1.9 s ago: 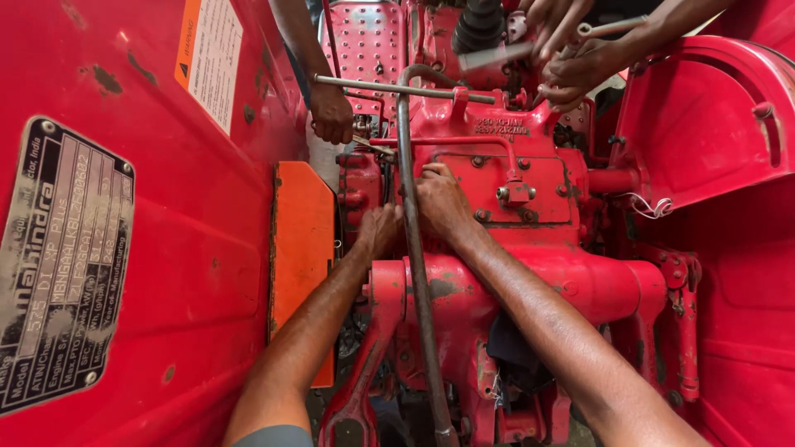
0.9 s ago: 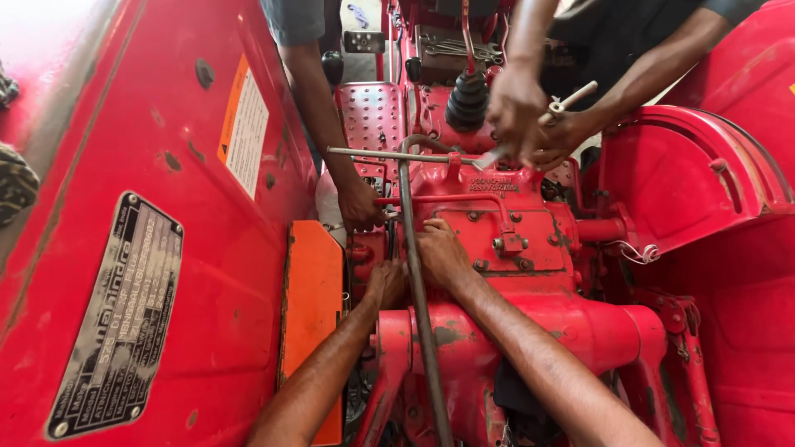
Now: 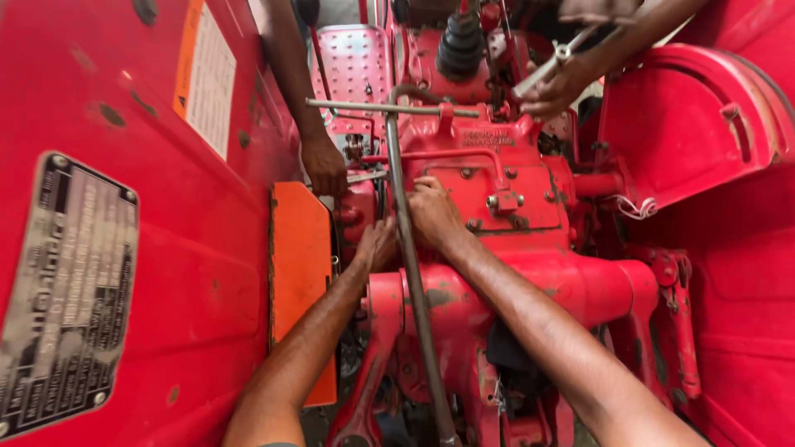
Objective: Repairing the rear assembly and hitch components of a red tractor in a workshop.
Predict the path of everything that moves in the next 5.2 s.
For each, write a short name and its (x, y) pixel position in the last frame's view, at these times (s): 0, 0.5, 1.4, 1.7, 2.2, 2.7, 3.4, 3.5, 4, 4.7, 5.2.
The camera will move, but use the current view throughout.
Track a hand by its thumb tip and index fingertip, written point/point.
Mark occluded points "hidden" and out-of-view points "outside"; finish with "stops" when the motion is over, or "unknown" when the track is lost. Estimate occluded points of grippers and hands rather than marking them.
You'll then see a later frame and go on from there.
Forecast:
black cloth rag: (512, 353) (512, 353) (549, 408) outside outside outside outside outside outside outside outside
left hand: (399, 245)/(395, 233) (391, 233)/(390, 231) (306, 365)/(317, 343) outside outside outside outside outside outside outside outside
right hand: (404, 212)/(402, 208) (399, 211)/(404, 208) (590, 397)/(575, 387) outside outside outside outside outside outside outside (695, 444)/(665, 441)

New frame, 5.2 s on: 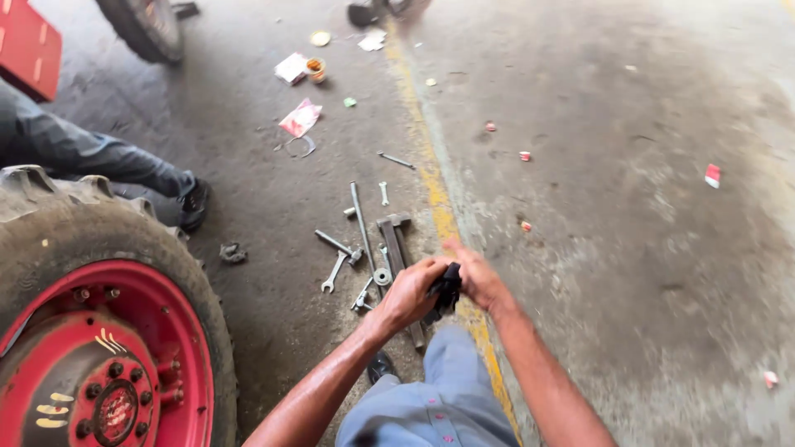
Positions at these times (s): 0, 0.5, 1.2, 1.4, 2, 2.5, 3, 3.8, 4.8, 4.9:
black cloth rag: (445, 287) (415, 306) (458, 295) (475, 286) outside hidden hidden hidden outside outside
long steel ring spanner: (396, 160) (396, 160) (460, 156) (442, 126) hidden hidden hidden outside outside hidden
left hand: (439, 290)/(446, 273) (390, 295)/(399, 289) (452, 308)/(451, 294) (468, 304)/(470, 286) (538, 302)/(527, 306) outside outside outside outside outside
right hand: (454, 243)/(438, 248) (457, 274)/(459, 270) (526, 285)/(536, 281) (517, 286)/(526, 288) (501, 336)/(494, 326) outside outside outside outside outside

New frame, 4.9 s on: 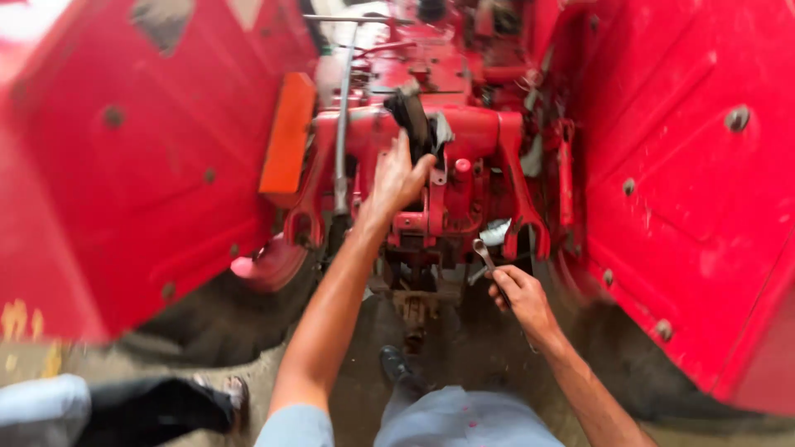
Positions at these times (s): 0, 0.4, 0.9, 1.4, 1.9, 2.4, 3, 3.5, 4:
black cloth rag: (416, 122) (383, 72) stops
long steel ring spanner: (499, 281) (468, 274) (529, 230) (535, 257) (540, 249) (549, 203) (553, 176) (540, 175) (530, 171)
red forked hitch lift arm: (520, 189) (520, 189) (520, 189) (502, 176) (504, 160) (509, 155) (516, 136) stops
left hand: (427, 159)/(401, 135) (449, 184)/(458, 174) (460, 199)/(460, 192) (460, 200)/(458, 198) (465, 195)/(465, 179) (473, 154)/(485, 109) (479, 148)/(487, 103) (479, 143)/(489, 98) (486, 144)/(501, 94)
right hand: (497, 272)/(486, 275) (469, 252)/(464, 253) (527, 217)/(527, 219) (535, 219)/(524, 223) (551, 202)/(530, 220) (571, 152)/(542, 157) (579, 135)/(553, 135) (577, 142)/(550, 153) (566, 131)/(540, 130)

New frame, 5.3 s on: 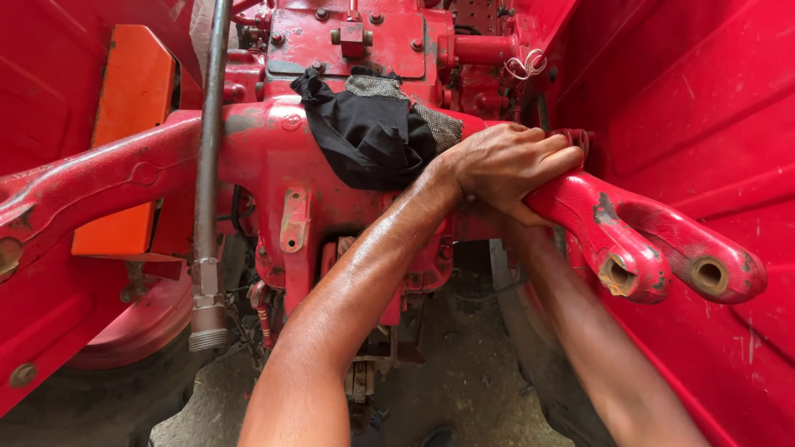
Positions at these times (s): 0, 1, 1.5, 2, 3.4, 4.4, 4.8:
long steel ring spanner: hidden hidden hidden hidden (550, 221) (521, 224) (522, 217)
red forked hitch lift arm: (596, 214) (598, 211) (600, 213) (611, 215) (615, 212) stops
left hand: (545, 230)/(573, 156) (549, 224)/(575, 147) (552, 226)/(573, 155) (557, 226)/(582, 154) (557, 218)/(588, 143) (558, 225)/(580, 154) (559, 227)/(582, 158)
right hand: (547, 206)/(545, 167) (545, 176)/(526, 152) (512, 165)/(490, 154) (549, 202)/(550, 164) (551, 150)/(521, 133) (541, 139)/(501, 119) (540, 177)/(512, 155)

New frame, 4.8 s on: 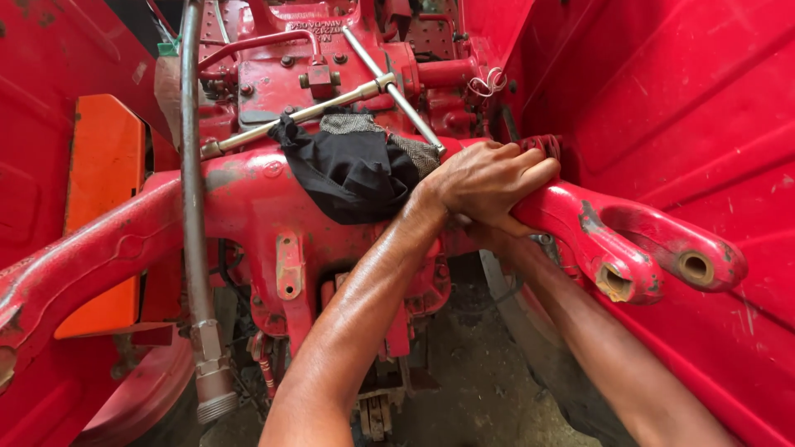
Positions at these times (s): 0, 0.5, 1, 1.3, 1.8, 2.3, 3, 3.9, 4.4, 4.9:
long steel ring spanner: (503, 231) (494, 238) (486, 245) (494, 245) hidden hidden (485, 218) (502, 260) hidden hidden
red forked hitch lift arm: (584, 217) (600, 232) (596, 215) (598, 227) (588, 222) (595, 230) (609, 210) (590, 241) (586, 244) (579, 235)
left hand: (537, 240)/(545, 175) (547, 248)/(556, 179) (548, 231)/(555, 164) (542, 236)/(553, 166) (535, 231)/(548, 169) (541, 235)/(560, 170) (555, 236)/(567, 166) (530, 244)/(543, 181) (531, 246)/(539, 186) (524, 241)/(534, 180)
right hand: (513, 191)/(484, 175) (558, 233)/(553, 179) (475, 231)/(488, 243) (467, 230)/(486, 249) (475, 210)/(484, 185) (556, 201)/(546, 159) (494, 206)/(492, 181) (503, 205)/(502, 184) (507, 194)/(496, 177) (516, 211)/(507, 176)

